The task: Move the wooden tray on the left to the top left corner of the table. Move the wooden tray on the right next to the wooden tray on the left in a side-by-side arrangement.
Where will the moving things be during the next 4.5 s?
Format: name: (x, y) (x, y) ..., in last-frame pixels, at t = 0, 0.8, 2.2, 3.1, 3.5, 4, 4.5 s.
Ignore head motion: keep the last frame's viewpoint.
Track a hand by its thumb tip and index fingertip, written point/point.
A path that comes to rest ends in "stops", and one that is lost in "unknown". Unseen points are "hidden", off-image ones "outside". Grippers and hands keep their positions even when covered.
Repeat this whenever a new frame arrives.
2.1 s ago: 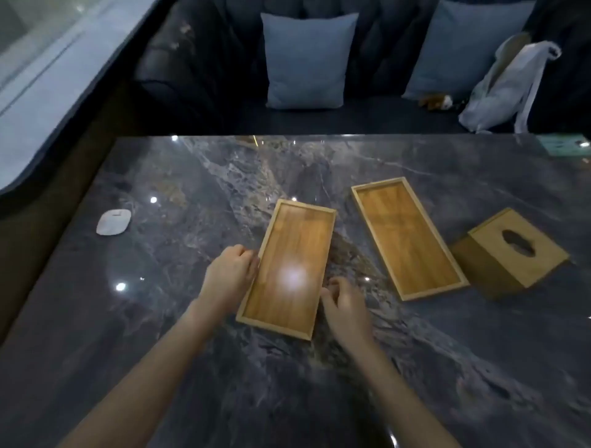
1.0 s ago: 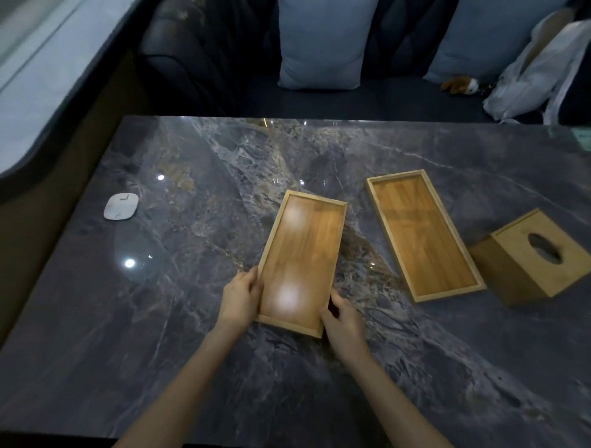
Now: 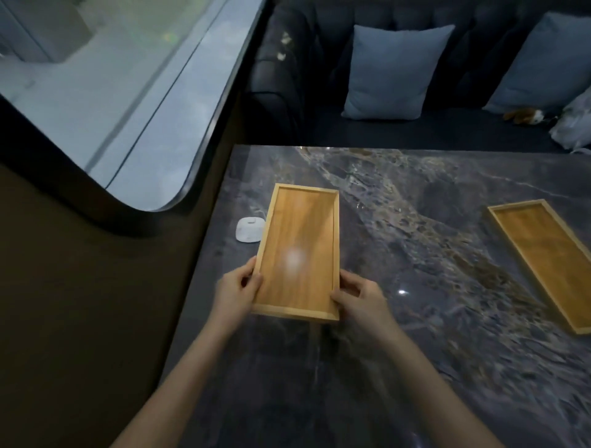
rectangular wooden tray: (300, 249) (240, 265) (233, 264) stops
left hand: (258, 269)/(255, 250) (203, 292)/(201, 279) (191, 298)/(183, 272) (195, 300)/(191, 278) (294, 246)/(285, 242) (519, 243)/(500, 241) (546, 275)/(522, 255)
right hand: (330, 289)/(330, 264) (265, 297)/(259, 274) (251, 301)/(247, 286) (253, 298)/(255, 301) (335, 274)/(334, 280) outside outside

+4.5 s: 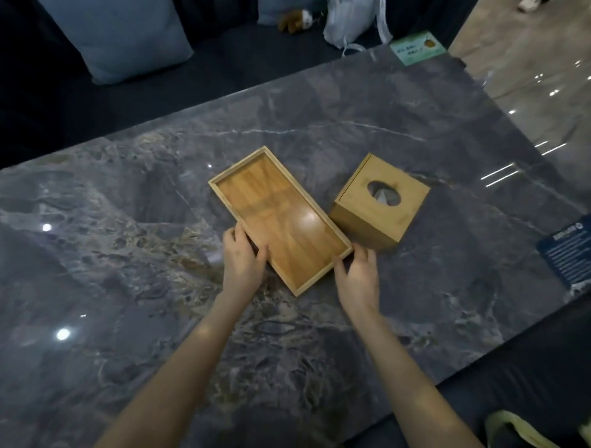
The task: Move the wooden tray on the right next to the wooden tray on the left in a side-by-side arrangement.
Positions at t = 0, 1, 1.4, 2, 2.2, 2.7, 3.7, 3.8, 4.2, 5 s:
rectangular wooden tray: (280, 219) (254, 227) (186, 240) (55, 321) (21, 352) outside (5, 364) (5, 365) outside outside
left hand: (264, 245)/(245, 228) (233, 258)/(225, 234) (154, 282)/(124, 249) outside outside outside outside outside outside outside
right hand: (337, 256)/(352, 244) (312, 258)/(324, 239) (247, 282)/(248, 263) (106, 374)/(111, 354) (65, 407)/(69, 388) (27, 425)/(30, 407) (9, 441)/(30, 422) (11, 440)/(37, 418) (23, 422)/(44, 396) (17, 409)/(21, 388)

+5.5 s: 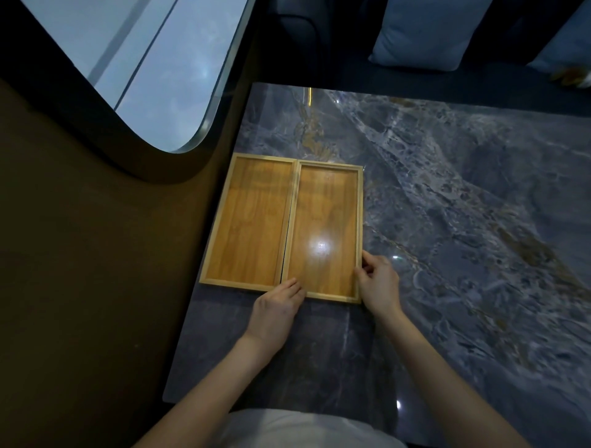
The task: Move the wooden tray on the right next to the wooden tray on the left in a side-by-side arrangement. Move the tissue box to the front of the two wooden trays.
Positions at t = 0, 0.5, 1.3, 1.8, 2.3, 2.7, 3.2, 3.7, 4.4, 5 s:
wooden tissue box: outside outside outside outside outside outside outside outside outside (388, 285)
left hand: (291, 326)/(303, 303) (264, 319)/(282, 292) (271, 296)/(278, 288) (435, 244)/(417, 240) outside outside outside outside outside (360, 277)/(356, 265)
right hand: (359, 267)/(354, 255) (358, 266)/(353, 255) (358, 276)/(353, 266) (496, 283)/(491, 284) outside outside outside outside outside (447, 305)/(461, 307)

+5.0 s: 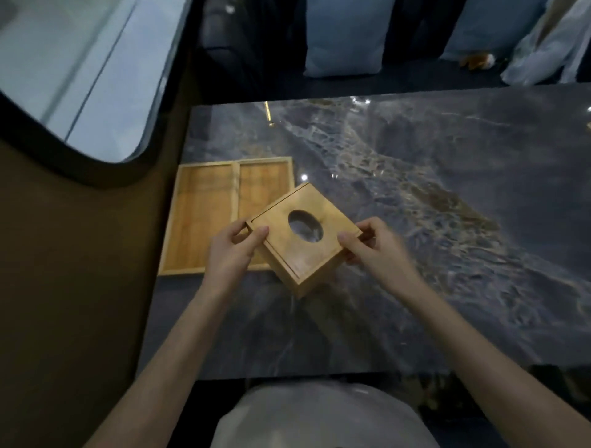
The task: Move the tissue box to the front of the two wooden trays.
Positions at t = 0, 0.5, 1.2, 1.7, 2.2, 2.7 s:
wooden tissue box: (304, 236) (199, 299) (180, 322) (173, 321) (161, 308) (158, 302)
left hand: (267, 227)/(267, 220) (155, 307)/(155, 296) (139, 338)/(138, 325) (151, 344)/(156, 337) (145, 338)/(144, 332) (141, 331)/(148, 327)
right hand: (337, 234)/(347, 234) (227, 288)/(240, 284) (205, 308)/(213, 301) (199, 301)/(203, 293) (186, 280)/(188, 273) (181, 273)/(184, 265)

